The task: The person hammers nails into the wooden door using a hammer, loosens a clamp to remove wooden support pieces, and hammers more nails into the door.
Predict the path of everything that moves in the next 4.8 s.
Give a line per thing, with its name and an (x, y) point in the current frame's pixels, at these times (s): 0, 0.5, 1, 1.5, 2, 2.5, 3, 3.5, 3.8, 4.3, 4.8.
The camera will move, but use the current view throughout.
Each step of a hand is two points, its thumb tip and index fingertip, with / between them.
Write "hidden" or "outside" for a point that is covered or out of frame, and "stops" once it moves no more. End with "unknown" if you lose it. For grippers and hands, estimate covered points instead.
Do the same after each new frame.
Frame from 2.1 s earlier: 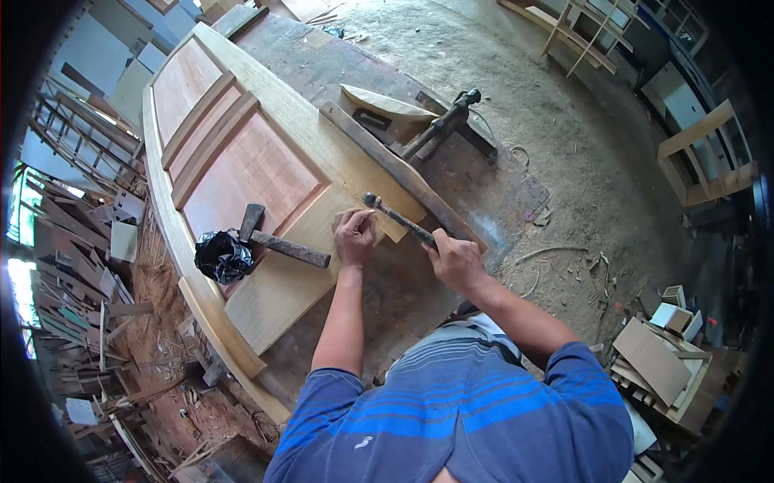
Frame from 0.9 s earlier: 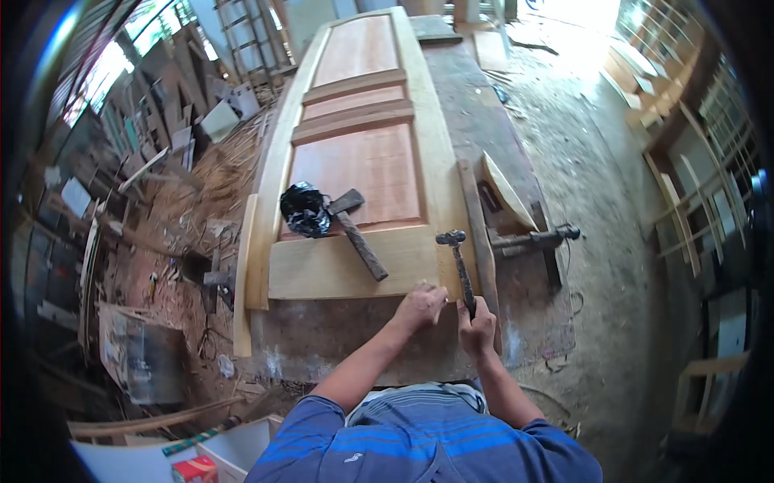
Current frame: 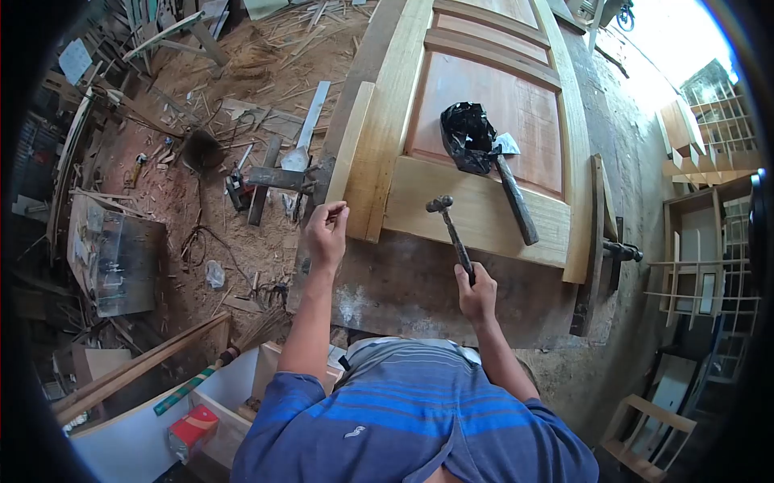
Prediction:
small ball-peen hammer: (455, 237) (452, 243) (445, 223) (434, 184) (425, 155) (418, 173) (441, 175) (434, 176) (424, 177) (419, 183) (424, 188)
small bunch of nails: (342, 209) (376, 164) (382, 157) (388, 157) (386, 158) (382, 161) (378, 164) (382, 167) stops
left hand: (345, 208)/(342, 203) (380, 165)/(378, 161) (385, 157)/(382, 152) (389, 161)/(388, 149) (389, 161)/(379, 138) (390, 161)/(383, 141) (381, 166)/(377, 157) (383, 173)/(382, 157) stops
right hand: (458, 265)/(464, 270) (454, 270)/(460, 279) (450, 250)/(457, 257) (442, 213)/(450, 216) (430, 190)/(440, 193) (427, 202)/(438, 204) (443, 202)/(453, 210) (440, 204)/(449, 207) (434, 206)/(443, 209) (428, 214)/(439, 214) (434, 216)/(445, 220)

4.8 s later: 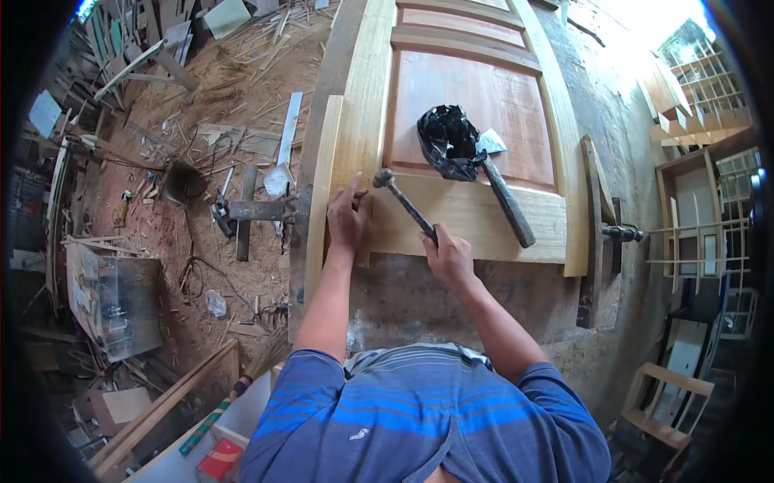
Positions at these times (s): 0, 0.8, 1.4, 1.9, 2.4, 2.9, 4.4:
small ball-peen hammer: (408, 206) (418, 220) (393, 220) (407, 226) (423, 227) (405, 229) (432, 259)
small bunch of nails: (365, 192) (364, 201) (363, 210) (364, 210) (359, 219) (358, 219) hidden
left hand: (364, 195)/(356, 174) (361, 210)/(360, 197) (369, 213)/(354, 191) (366, 213)/(354, 186) (359, 222)/(349, 204) (361, 222)/(352, 205) (361, 231)/(355, 217)
right hand: (423, 236)/(435, 238) (427, 249)/(440, 254) (413, 251)/(424, 249) (415, 255)/(428, 256) (434, 261)/(445, 264) (419, 260)/(432, 263) (442, 290)/(452, 287)

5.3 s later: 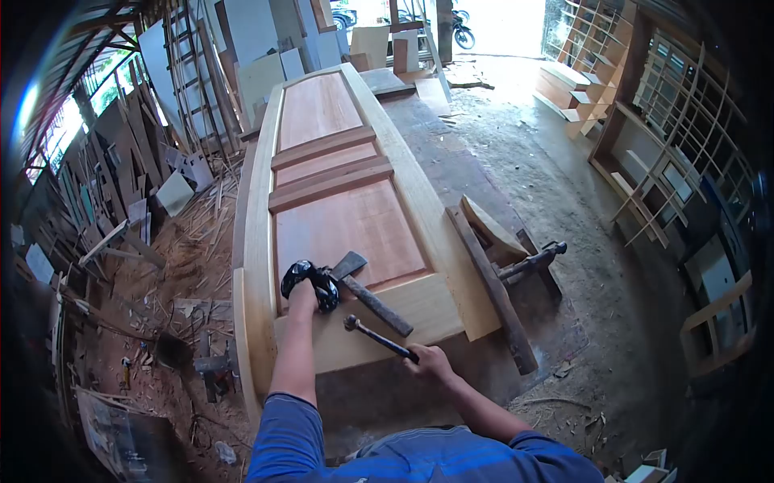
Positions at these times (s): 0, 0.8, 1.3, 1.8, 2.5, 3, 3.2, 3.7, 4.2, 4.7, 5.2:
small ball-peen hammer: (380, 338) (381, 333) (380, 336) (380, 336) (380, 338) (382, 335) (385, 338) (405, 320) (431, 274) (383, 316) (345, 360)
small bunch of nails: hidden hidden (310, 288) (306, 288) (305, 290) (318, 345) (316, 344) (266, 368) (261, 342) (257, 340) (256, 334)
left hand: (313, 293)/(312, 288) (321, 294)/(315, 291) (313, 287)/(309, 286) (308, 290)/(304, 285) (304, 286)/(306, 287) (321, 345)/(316, 344) (318, 345)/(315, 344) (266, 366)/(265, 364) (260, 342)/(261, 339) (258, 342)/(255, 336) (257, 336)/(255, 329)
right hand: (401, 360)/(406, 356) (399, 355)/(402, 349) (397, 357)/(400, 352) (400, 358)/(402, 353) (398, 360)/(402, 354) (394, 355)/(403, 358) (396, 360)/(406, 363) (405, 354)/(407, 355) (411, 291)/(415, 293) (369, 336)/(374, 337) (339, 379)/(348, 379)

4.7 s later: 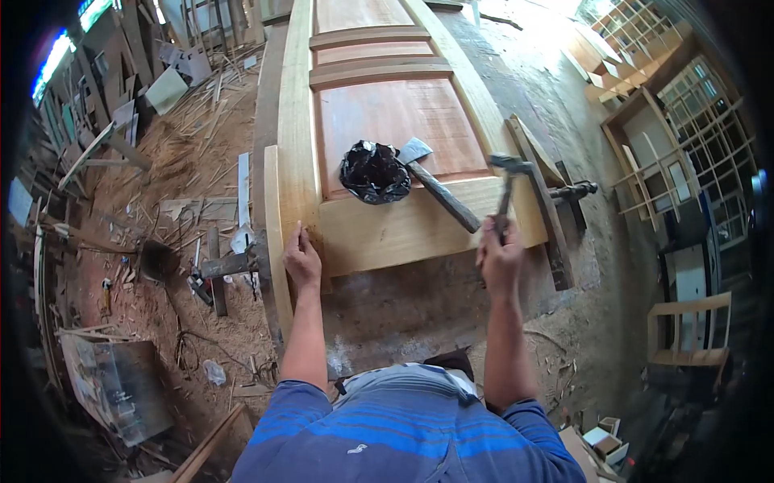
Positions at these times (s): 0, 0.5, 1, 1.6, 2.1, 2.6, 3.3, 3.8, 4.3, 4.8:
small ball-peen hammer: (504, 199) (419, 252) (422, 258) (434, 221) (427, 213) (416, 233) (412, 235) (401, 241) (387, 257) (373, 255)
small bunch of nails: (301, 228) (300, 222) (312, 220) (318, 219) (299, 227) (300, 229) (301, 230) (301, 230) (299, 228) (295, 224)
left hand: (304, 231)/(299, 224) (302, 224)/(299, 215) (312, 227)/(310, 215) (321, 222)/(320, 214) (302, 227)/(298, 221) (304, 228)/(300, 225) (304, 228)/(301, 225) (303, 227)/(301, 225) (301, 227)/(300, 223) (298, 223)/(296, 221)
right hand: (487, 219)/(487, 222) (413, 273)/(418, 274) (413, 277)/(419, 278) (429, 246)/(431, 243) (418, 241)/(426, 229) (409, 263)/(419, 246) (406, 267)/(416, 250) (397, 271)/(409, 253) (394, 281)/(402, 270) (382, 279)/(390, 267)

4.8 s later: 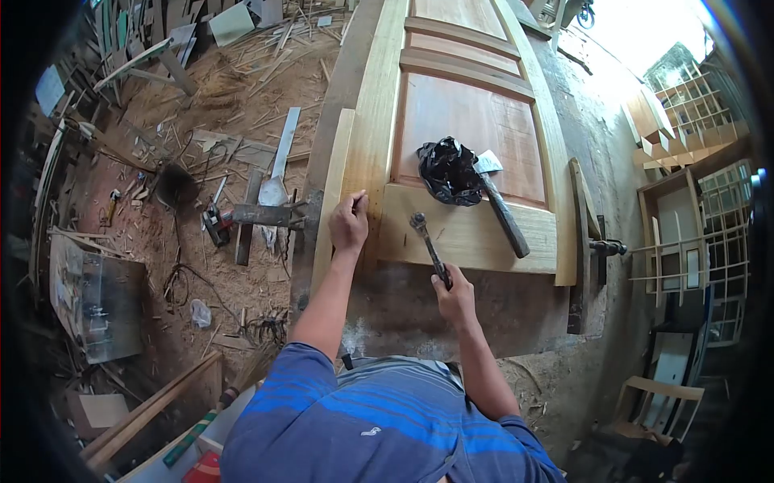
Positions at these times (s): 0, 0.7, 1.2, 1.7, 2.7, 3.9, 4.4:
small ball-peen hammer: (432, 251) (426, 242) (397, 214) (398, 219) (397, 216) (407, 212) (395, 216)
left hand: (365, 196)/(361, 194) (369, 194)/(367, 191) (373, 201)/(370, 187) (375, 201)/(371, 182) (373, 203)/(366, 178) (352, 194)/(353, 177) (352, 196)/(353, 179)
right hand: (435, 278)/(443, 268) (430, 267)/(438, 260) (406, 243)/(413, 231) (407, 244)/(414, 231) (406, 244)/(413, 230) (412, 246)/(418, 243) (404, 246)/(415, 244)

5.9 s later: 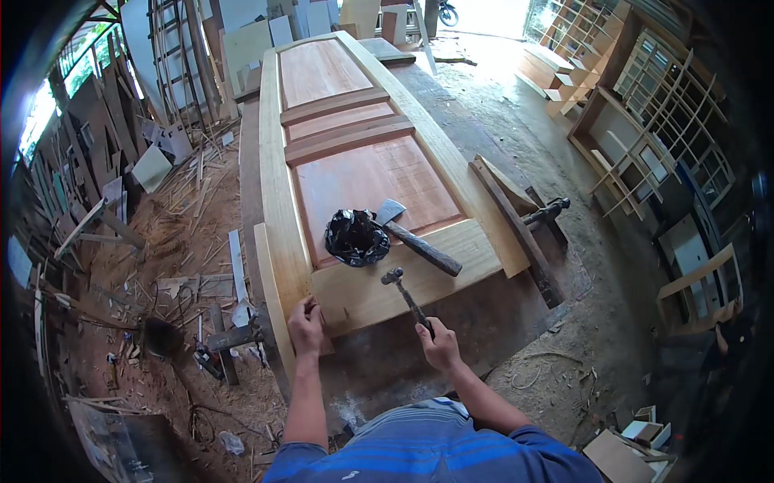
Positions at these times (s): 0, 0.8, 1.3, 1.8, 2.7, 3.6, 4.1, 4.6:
small ball-peen hammer: (409, 299) (382, 306) (381, 311) (383, 310) (349, 303) (322, 300) (331, 307) (327, 309)
small bunch of nails: (312, 302) (305, 306) (302, 305) (298, 304) (302, 300) (296, 304) (284, 303) (283, 301)
left hand: (317, 307)/(312, 300) (306, 305)/(303, 303) (305, 305)/(301, 303) (301, 303)/(297, 301) (304, 300)/(300, 298) (299, 306)/(284, 288) (287, 309)/(279, 294) (286, 309)/(279, 294)
right hand: (419, 325)/(423, 324) (390, 330)/(399, 323) (392, 334)/(399, 330) (393, 333)/(401, 326) (362, 324)/(371, 321) (342, 322)/(351, 318) (344, 328)/(351, 322) (347, 326)/(354, 319)

